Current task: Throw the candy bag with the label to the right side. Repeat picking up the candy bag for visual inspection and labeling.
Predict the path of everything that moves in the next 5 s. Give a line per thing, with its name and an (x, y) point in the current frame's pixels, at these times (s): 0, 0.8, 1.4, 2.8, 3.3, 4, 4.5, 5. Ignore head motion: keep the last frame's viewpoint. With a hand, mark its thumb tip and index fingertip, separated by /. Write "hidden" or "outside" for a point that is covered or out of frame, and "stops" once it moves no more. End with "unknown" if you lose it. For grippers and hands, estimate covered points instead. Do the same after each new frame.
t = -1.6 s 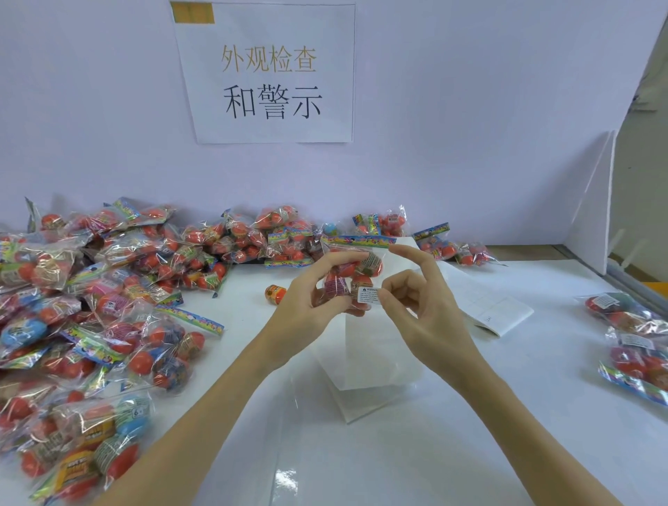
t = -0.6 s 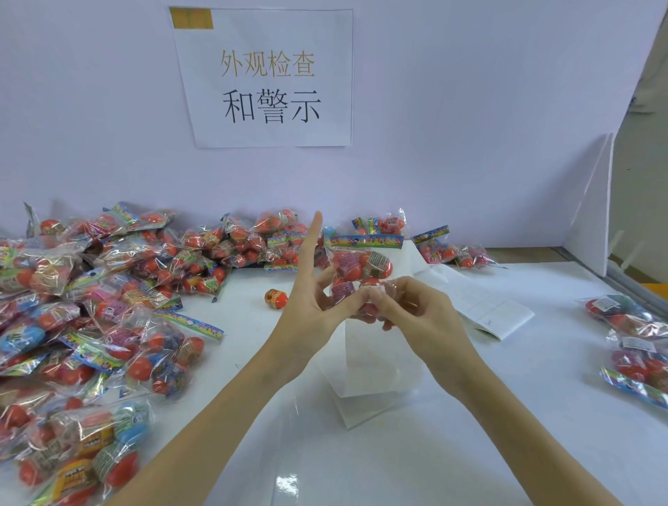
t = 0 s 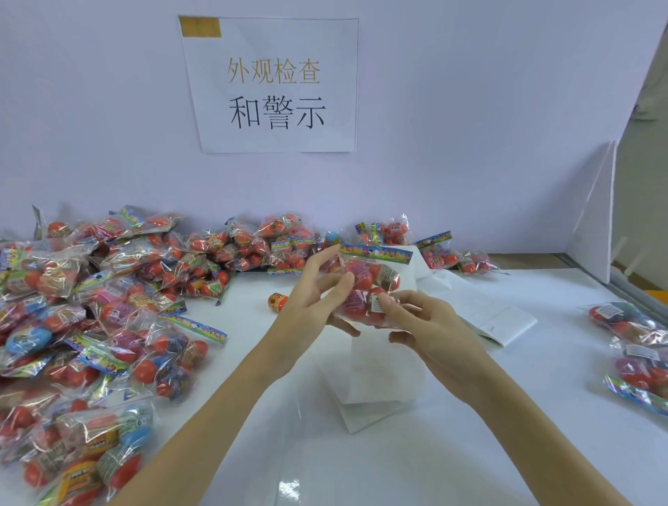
clear bag of candy eggs: (367, 284) (349, 260) stops
clear bag of red candy eggs: (174, 357) (168, 357) (172, 342) (359, 314) (369, 319) (359, 316) (367, 304) (374, 312)
left hand: (350, 276)/(343, 249) (252, 304)/(233, 290) (233, 296)/(240, 282) (357, 298)/(348, 297) (353, 289)/(352, 298) (349, 277)/(355, 296) (343, 289)/(342, 296) (353, 278)/(363, 289)
right hand: (383, 296)/(375, 304) (438, 263)/(408, 259) (416, 277)/(390, 277) (374, 304)/(375, 304) (394, 286)/(382, 300) (374, 303)/(388, 322) (379, 295)/(385, 281) (389, 292)/(384, 285)

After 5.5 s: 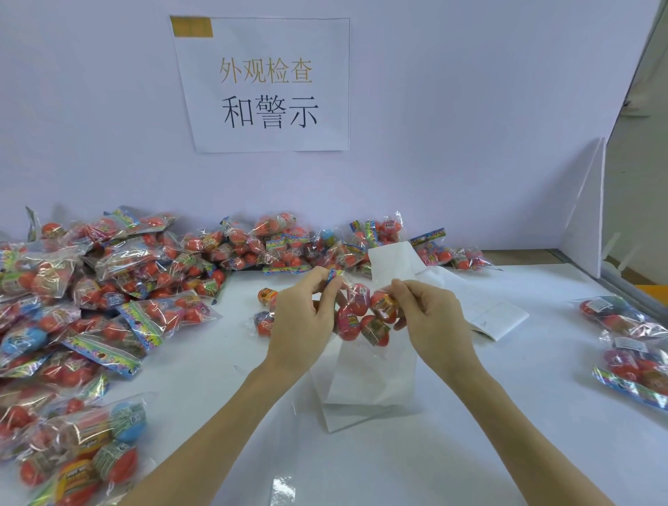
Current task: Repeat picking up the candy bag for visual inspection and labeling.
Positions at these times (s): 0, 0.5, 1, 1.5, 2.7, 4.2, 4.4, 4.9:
clear bag of red candy eggs: (362, 311) (361, 326) (357, 320) (372, 282) (341, 288) (327, 278) (313, 278) (341, 295)
white label sheet strip: (373, 365) (373, 365) (373, 365) (373, 365) (373, 365) (363, 340) (359, 350) (377, 328)
left hand: (334, 277)/(332, 297) (349, 277)/(353, 291) (345, 272)/(350, 286) (354, 292)/(355, 294) (327, 264)/(320, 279) (332, 276)/(324, 272) (315, 269)/(308, 263) (369, 341)/(370, 314)
right hand: (398, 281)/(381, 297) (368, 294)/(357, 305) (387, 287)/(362, 293) (392, 283)/(373, 287) (361, 303)/(352, 317) (343, 354)/(337, 300) (344, 386)/(339, 319) (357, 336)/(374, 335)

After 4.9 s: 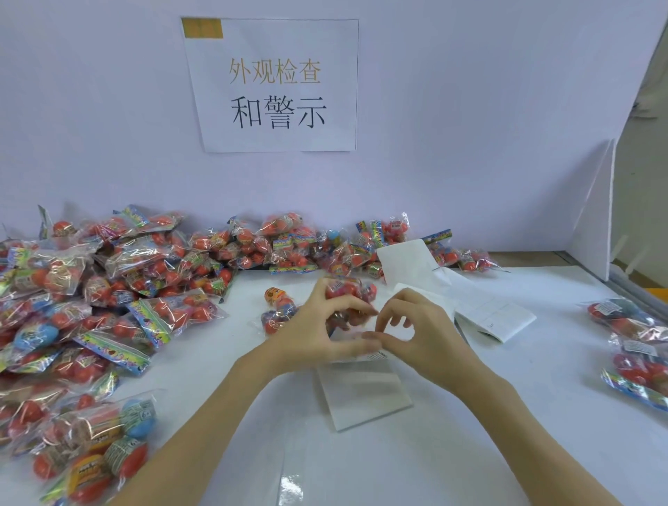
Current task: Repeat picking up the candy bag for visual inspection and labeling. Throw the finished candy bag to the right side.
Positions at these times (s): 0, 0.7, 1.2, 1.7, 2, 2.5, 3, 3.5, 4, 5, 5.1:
clear bag of red candy eggs: (349, 295) (329, 287) (326, 283) (315, 263) (341, 276) (350, 281) (351, 282) (351, 282) (352, 283) (357, 276) (357, 277)
white label sheet strip: (386, 329) (357, 322) (356, 327) (353, 318) (352, 329) (373, 357) stops
small white warning sticker: hidden hidden (382, 308) (390, 291) (382, 293) (375, 301) stops
left hand: (376, 341)/(377, 314) (363, 306)/(354, 311) (358, 303)/(352, 309) (321, 275)/(325, 242) (341, 294)/(355, 254) (349, 305)/(364, 259) (376, 308)/(369, 264) (375, 300)/(368, 263) (372, 299)/(367, 262) (368, 293)/(353, 241) (368, 295)/(352, 240)
right hand: (364, 336)/(381, 335) (388, 310)/(378, 292) (385, 312)/(381, 304) (398, 286)/(390, 283) (391, 290)/(385, 271) (385, 297)/(383, 276) (383, 295)/(384, 280) (382, 294)/(384, 282) (381, 296)/(382, 284) (385, 286)/(362, 292) (388, 288)/(365, 292)

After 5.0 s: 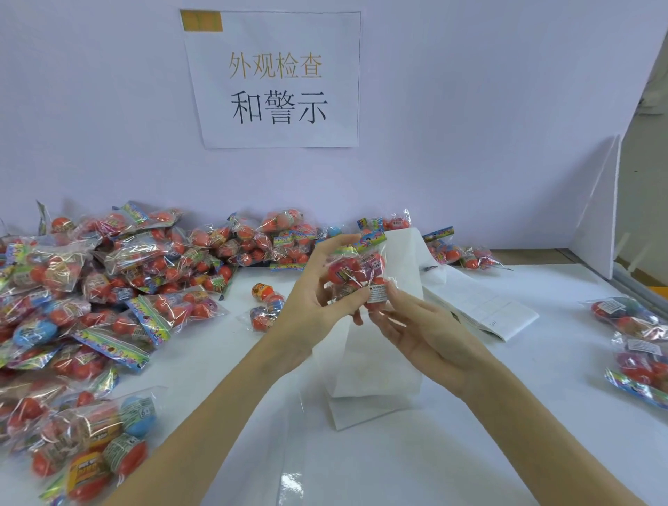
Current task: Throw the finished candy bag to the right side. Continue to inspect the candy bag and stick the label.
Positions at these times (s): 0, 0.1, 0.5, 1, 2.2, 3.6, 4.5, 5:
clear bag of red candy eggs: (358, 273) (358, 274) (368, 289) (348, 255) stops
clear bag of red and blue candy eggs: (269, 316) (269, 316) (269, 316) (293, 332) (374, 315) (380, 277) (388, 301) (381, 285)
left hand: (369, 291)/(355, 238) (369, 293)/(353, 237) (327, 257)/(319, 236) (320, 307)/(302, 302) (349, 287)/(347, 286) (343, 285)/(351, 283) (359, 298)/(360, 308) (353, 293)/(352, 301)
right hand: (387, 284)/(363, 289) (390, 286)/(366, 290) (384, 295)/(375, 309) (434, 257)/(400, 254) (390, 285)/(382, 289) (398, 287)/(389, 291) (413, 282)/(409, 300) (413, 275)/(395, 283)

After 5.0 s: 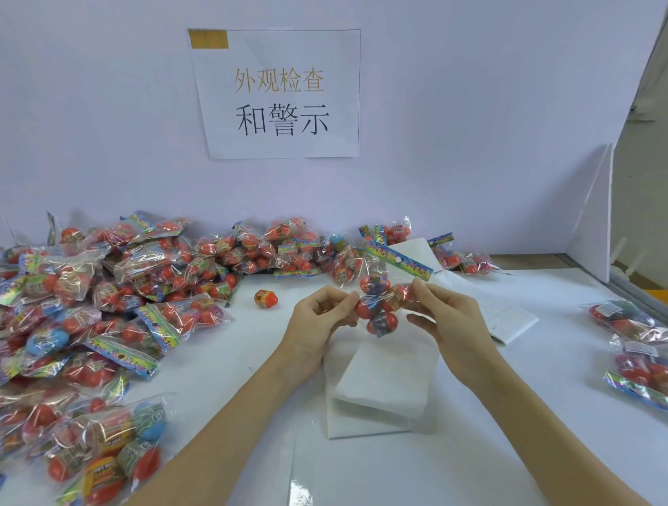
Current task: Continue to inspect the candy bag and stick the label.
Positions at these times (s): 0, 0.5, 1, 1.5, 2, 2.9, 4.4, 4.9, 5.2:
clear bag of red and blue candy eggs: (386, 291) (367, 305) (383, 293) (363, 291) (369, 316) (362, 315) (358, 316) (375, 289) (366, 286)
left hand: (357, 299)/(356, 307) (344, 290)/(351, 297) (356, 280)/(349, 287) (354, 296)/(353, 284) (354, 282)/(351, 300) (335, 274)/(338, 293) (352, 278)/(353, 280) (366, 288)/(348, 271) (355, 285)/(340, 263)
right hand: (415, 281)/(398, 289) (383, 299)/(376, 310) (382, 306)/(393, 291) (391, 294)/(396, 282) (393, 299)/(395, 305) (389, 291)/(389, 290) (405, 280)/(385, 301) (395, 320)/(385, 288) (389, 304)/(383, 293)

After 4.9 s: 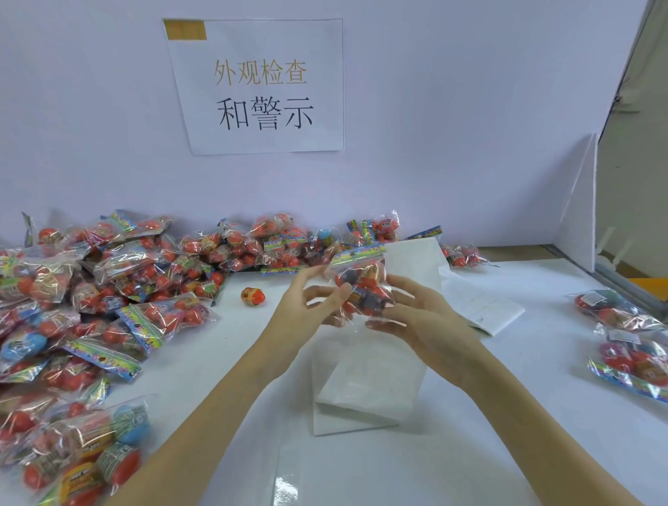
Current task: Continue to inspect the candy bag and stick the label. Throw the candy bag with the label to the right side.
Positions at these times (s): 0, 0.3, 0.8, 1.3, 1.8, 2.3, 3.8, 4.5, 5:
clear bag of red and blue candy eggs: (361, 284) (352, 281) (318, 266) (354, 280) (319, 266) (336, 264) (303, 258) (353, 267) (353, 271)
white label sheet strip: (374, 373) (374, 373) (361, 350) (356, 325) (353, 304) (355, 310) (364, 354) stops
small white warning sticker: hidden hidden hidden hidden hidden hidden (393, 271) (363, 302) (363, 305)
left hand: (351, 283)/(333, 266) (341, 280)/(326, 259) (304, 291)/(334, 296) (363, 343)/(363, 318) (340, 303)/(324, 314) (346, 303)/(349, 297) (310, 274)/(320, 266) (350, 307)/(364, 285) (361, 304)/(363, 291)
right hand: (381, 314)/(371, 282) (374, 299)/(369, 288) (354, 391)/(349, 306) (372, 316)/(371, 316) (387, 298)/(391, 274) (392, 304)/(382, 282) (404, 274)/(394, 265) (375, 300)/(391, 254) (369, 302)/(385, 259)

